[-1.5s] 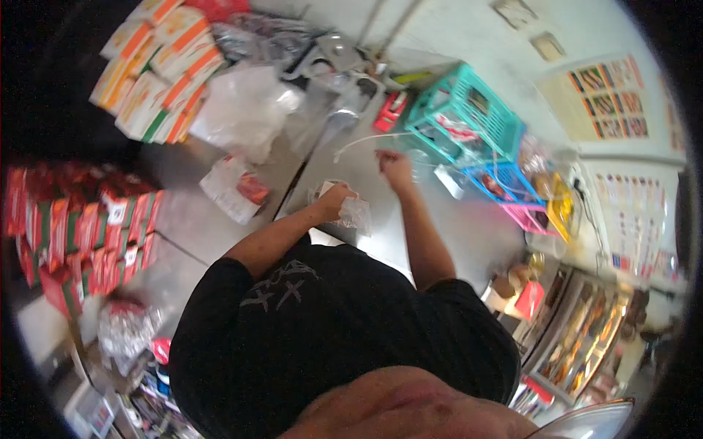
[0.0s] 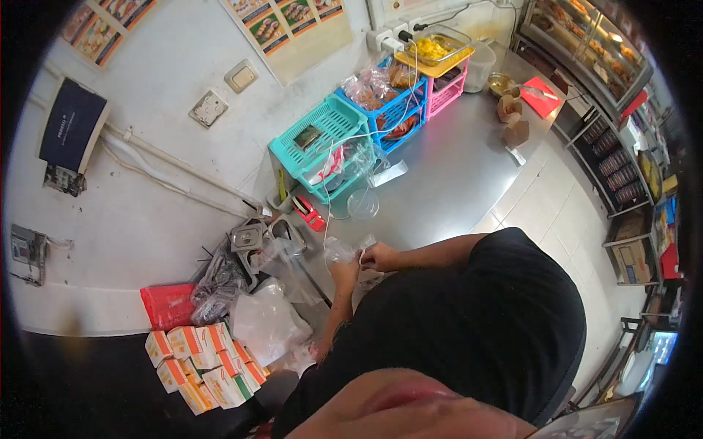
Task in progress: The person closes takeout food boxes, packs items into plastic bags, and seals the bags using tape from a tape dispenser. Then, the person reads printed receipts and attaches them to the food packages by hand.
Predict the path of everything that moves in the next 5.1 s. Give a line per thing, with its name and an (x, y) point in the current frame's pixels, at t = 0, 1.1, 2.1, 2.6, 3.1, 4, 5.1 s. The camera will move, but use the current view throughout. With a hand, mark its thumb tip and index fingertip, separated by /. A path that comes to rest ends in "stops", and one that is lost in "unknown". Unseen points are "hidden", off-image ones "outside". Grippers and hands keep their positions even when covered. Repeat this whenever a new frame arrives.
white food box in a clear plastic bag: (351, 259) (349, 268) (347, 270) (352, 270) (386, 258) (430, 302) outside
white printed receipt: (388, 173) (388, 173) (388, 173) (388, 173) (388, 173) (383, 176) outside
left hand: (361, 249)/(347, 257) (362, 268)/(353, 268) (359, 268)/(351, 269) (364, 267)/(356, 270) (386, 263)/(380, 259) (441, 310)/(435, 314) outside
right hand: (365, 271)/(365, 265) (367, 265)/(365, 263) (366, 265)/(364, 263) (371, 265)/(368, 263) (418, 245)/(414, 243) (408, 189)/(399, 172) outside

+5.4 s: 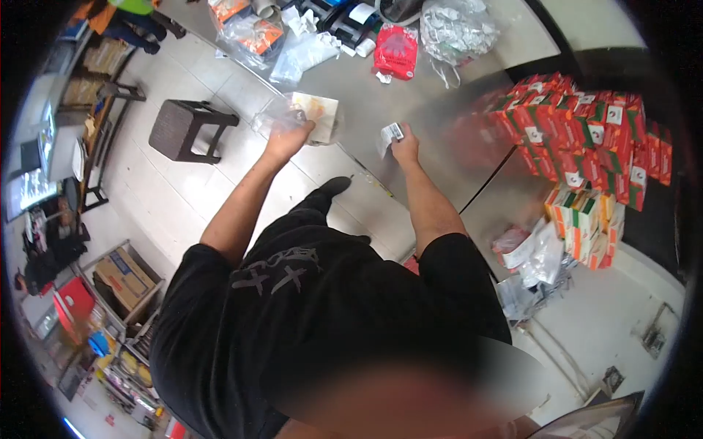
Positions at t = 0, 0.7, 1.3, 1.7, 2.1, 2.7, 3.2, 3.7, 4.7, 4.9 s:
white food box in a clear plastic bag: (310, 116) (382, 105) hidden hidden hidden hidden hidden hidden hidden hidden
clear plastic bag: (513, 300) (513, 300) (513, 300) (513, 300) (505, 304) (399, 399) (338, 384) (331, 402) (328, 417) (300, 420)
left hand: (313, 122)/(313, 113) (365, 133)/(360, 137) (467, 287)/(467, 278) (508, 317)/(521, 315) (511, 314)/(515, 308) (416, 397)/(401, 400) (344, 409)/(336, 409) (333, 407)/(330, 408) (322, 434)/(321, 433) (312, 432)/(315, 431)
right hand: (395, 137)/(404, 120) (392, 219)/(399, 217) (314, 339)/(312, 338) (357, 352)/(355, 348) (414, 360)/(408, 356) (407, 410)/(402, 426) (321, 397)/(320, 396) (343, 418)/(336, 405) (314, 417)/(311, 418) (278, 426)/(276, 426)

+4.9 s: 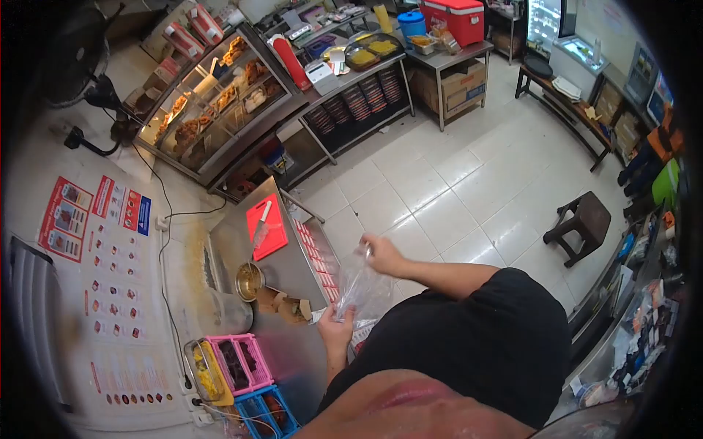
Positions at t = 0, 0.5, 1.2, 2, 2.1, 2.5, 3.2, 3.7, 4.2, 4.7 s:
clear plastic bag: (360, 290) (346, 298) (344, 364) (322, 392) (309, 385) (295, 387) stops
left hand: (343, 306)/(342, 310) (297, 295)/(301, 294) (316, 383)/(320, 379) (303, 406)/(307, 405) (298, 399)/(302, 409) (290, 313)/(276, 312) (285, 313)/(284, 316) (287, 314)/(289, 317) (289, 316)/(290, 317) (292, 318)/(291, 318)
right hand: (365, 251)/(364, 246) (360, 268)/(337, 263) (344, 347)/(348, 346) (286, 309)/(287, 295) (282, 302)/(279, 291) (286, 297)/(281, 295) (287, 305)/(282, 305) (289, 310)/(289, 310) (290, 312)/(289, 313) (295, 314)/(294, 314)

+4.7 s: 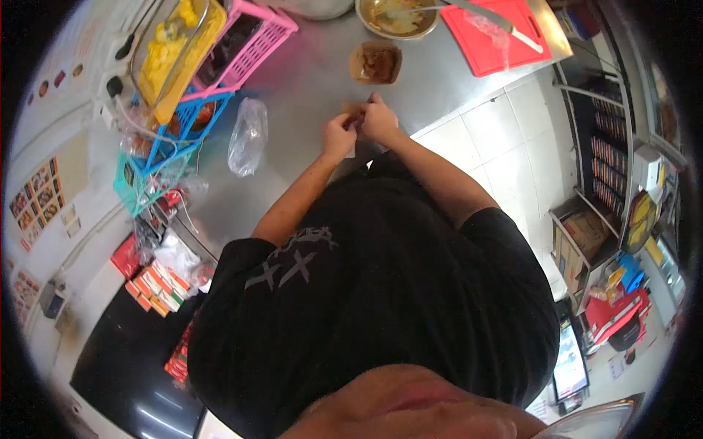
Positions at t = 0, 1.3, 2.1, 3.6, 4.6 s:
left hand: (354, 123)/(353, 117) (354, 128)/(350, 120) (367, 84)/(362, 44) (380, 82)/(377, 68) (377, 75)/(376, 62)
right hand: (361, 119)/(360, 113) (359, 119)/(354, 111) (394, 73)/(405, 54) (384, 79)/(384, 72) (384, 83)/(387, 79)

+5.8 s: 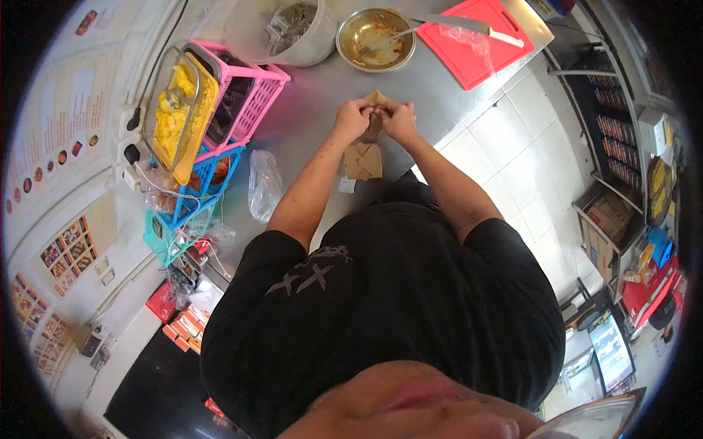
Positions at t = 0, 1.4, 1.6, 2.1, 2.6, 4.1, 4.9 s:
left hand: (371, 108)/(372, 104) (373, 114)/(372, 110) (372, 113)/(371, 109) (370, 114)/(371, 111) (367, 114)/(368, 113) (370, 121)/(366, 118) (372, 120)/(369, 119)

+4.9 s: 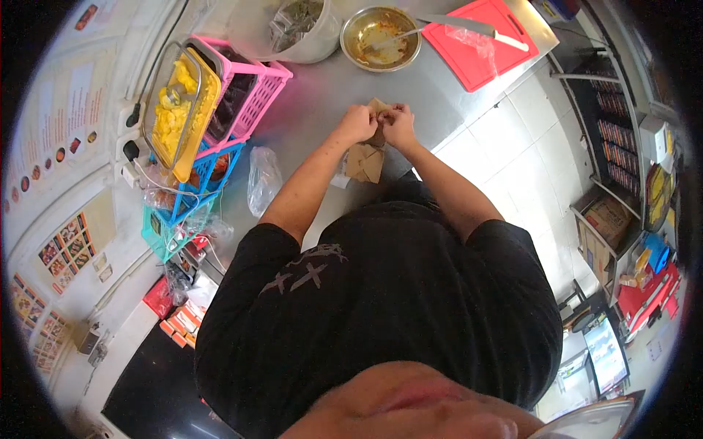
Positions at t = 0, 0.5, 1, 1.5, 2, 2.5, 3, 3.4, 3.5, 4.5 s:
clear plastic bag: (264, 181) (264, 181) (264, 181) (264, 181) (264, 181) (264, 181) (270, 171) (296, 188) (299, 183) (294, 203)
brown paper takeout box with fried meat: (378, 120) (377, 120) (375, 121) (374, 121) (376, 122) (372, 126) (332, 133) (269, 203) (282, 189) (273, 231)
left hand: (374, 120)/(372, 119) (375, 124)/(369, 119) (373, 121)/(370, 118) (369, 119)/(373, 114) (370, 121)/(372, 112) (333, 139)/(326, 134) (251, 205)/(252, 211) (278, 214)/(274, 213) (281, 212)/(278, 209) (274, 245)/(278, 242)
right hand: (381, 118)/(382, 116) (375, 115)/(384, 109) (380, 117)/(383, 115) (379, 115)/(380, 112) (380, 115)/(382, 111) (388, 136)/(363, 110) (337, 147)/(327, 110) (268, 208)/(262, 186) (280, 200)/(273, 184) (264, 237)/(270, 221)

